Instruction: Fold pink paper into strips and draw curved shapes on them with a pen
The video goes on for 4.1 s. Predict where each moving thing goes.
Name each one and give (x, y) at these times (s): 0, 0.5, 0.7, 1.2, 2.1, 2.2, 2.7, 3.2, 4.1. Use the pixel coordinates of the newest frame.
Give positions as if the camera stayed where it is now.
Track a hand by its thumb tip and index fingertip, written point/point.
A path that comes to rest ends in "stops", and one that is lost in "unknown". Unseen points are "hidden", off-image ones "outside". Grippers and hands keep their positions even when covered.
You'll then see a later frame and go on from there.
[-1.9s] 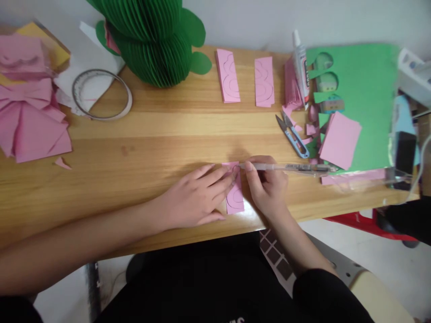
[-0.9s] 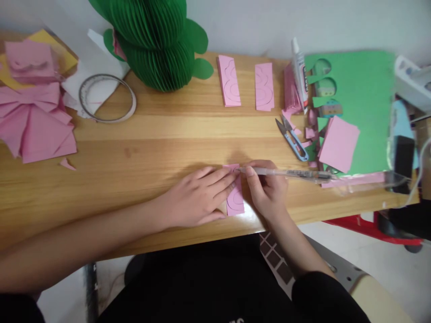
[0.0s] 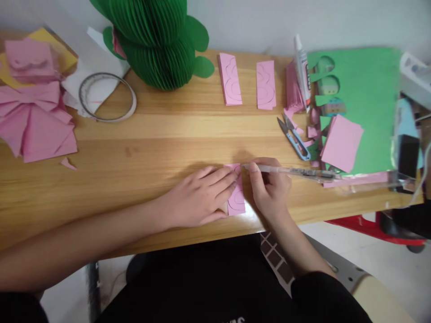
clear gel pen: (291, 170) (294, 171) (292, 171) (284, 171) (250, 235) (249, 234) (249, 235) (292, 205) (281, 197)
left hand: (230, 213)/(237, 183) (230, 213)/(237, 182) (229, 213)/(237, 182) (230, 216)/(237, 181) (234, 214)/(236, 183) (233, 212)/(236, 184) (225, 203)/(234, 184) (226, 202)/(232, 184) (224, 198)/(230, 184)
right hand: (252, 165)/(248, 166) (255, 165)/(252, 166) (252, 166)/(249, 166) (246, 170)/(242, 169) (240, 207)/(236, 200) (240, 206)/(236, 200) (241, 206)/(236, 201) (247, 182)/(240, 176) (244, 178)/(240, 175)

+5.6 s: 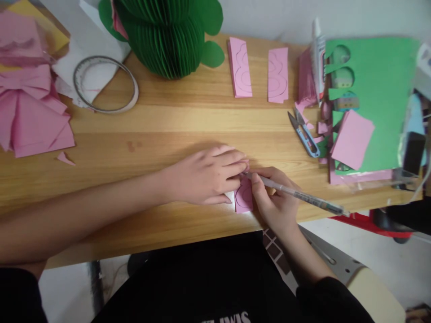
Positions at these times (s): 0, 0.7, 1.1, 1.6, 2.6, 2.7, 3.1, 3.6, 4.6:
clear gel pen: (295, 194) (302, 201) (300, 199) (302, 198) (302, 204) (303, 205) (307, 204) (306, 220) (267, 235)
left hand: (229, 201)/(237, 183) (231, 201)/(237, 181) (231, 200)/(236, 181) (231, 199)/(236, 181) (230, 199)/(236, 182) (231, 199)/(236, 181) (230, 198)/(237, 181) (232, 199)/(236, 181) (251, 170)/(244, 171)
right hand: (252, 176)/(248, 174) (257, 181)/(253, 181) (258, 178)/(254, 176) (259, 175)/(256, 172) (258, 184)/(253, 187) (259, 184)/(255, 187) (262, 183)/(257, 186) (266, 194)/(262, 183) (248, 200)/(244, 193)

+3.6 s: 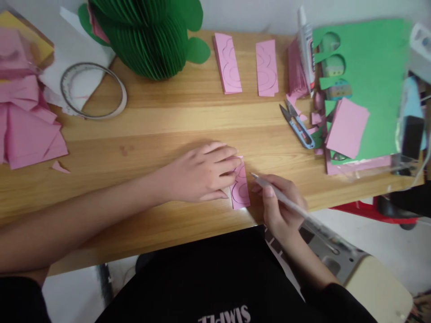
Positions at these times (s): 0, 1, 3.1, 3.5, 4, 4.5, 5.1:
clear gel pen: (302, 212) (265, 229) (286, 199) stops
left hand: (228, 196)/(232, 178) (245, 166)/(239, 168) (248, 161)/(239, 168) stops
right hand: (261, 189)/(257, 178) (244, 196)/(240, 189) (243, 179)/(238, 175) (245, 178)/(242, 173) (244, 177)/(240, 173) (245, 177)/(241, 172) (244, 179)/(238, 175)

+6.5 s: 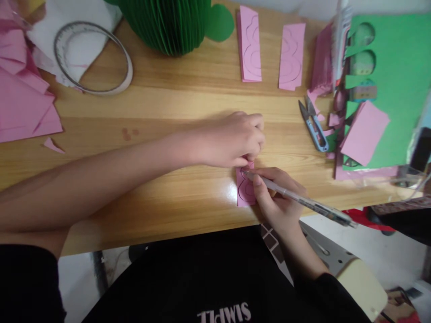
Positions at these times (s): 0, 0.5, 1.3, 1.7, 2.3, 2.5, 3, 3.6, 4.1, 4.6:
clear gel pen: (299, 199) (300, 199) (303, 200) (306, 198) (309, 199) (310, 199) (309, 202) (297, 217) stops
left hand: (250, 160)/(243, 166) (253, 160)/(244, 167) (256, 163)/(241, 167) (257, 164)/(241, 167) (256, 163)/(243, 165) (256, 163)/(243, 166) (254, 161)/(245, 166) (255, 166)/(241, 166) (260, 168)/(245, 166) (259, 171)/(243, 166)
right hand: (252, 178)/(248, 173) (253, 179)/(248, 174) (254, 180)/(248, 177) (255, 181)/(250, 179) (254, 184)/(250, 182) (255, 183)/(252, 184) (254, 185)/(251, 185) (256, 192)/(249, 185) stops

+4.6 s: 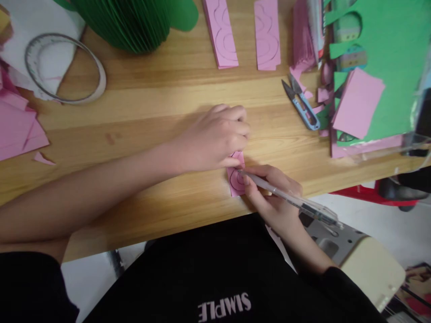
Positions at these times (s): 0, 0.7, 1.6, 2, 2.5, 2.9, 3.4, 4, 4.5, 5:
left hand: (248, 159)/(232, 156) (250, 160)/(235, 156) (247, 154)/(234, 153) (245, 155)/(233, 153) (244, 155)/(234, 153) (244, 153)/(233, 152) (244, 152)/(234, 153) (243, 153)/(234, 152) (239, 153)/(235, 152) (242, 158)/(233, 152)

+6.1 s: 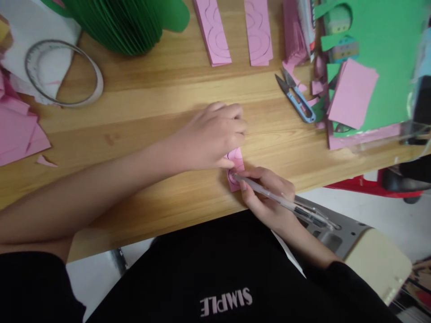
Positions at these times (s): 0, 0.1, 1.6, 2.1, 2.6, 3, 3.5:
clear gel pen: (286, 202) (283, 201) (284, 198) (285, 201) (286, 201) (289, 203) (279, 218)
right hand: (241, 182)/(237, 178) (241, 180)/(237, 176) (240, 180)/(236, 176) (241, 184)/(233, 181) (241, 185)/(233, 181) (242, 187)/(235, 184) (251, 199)/(242, 185)

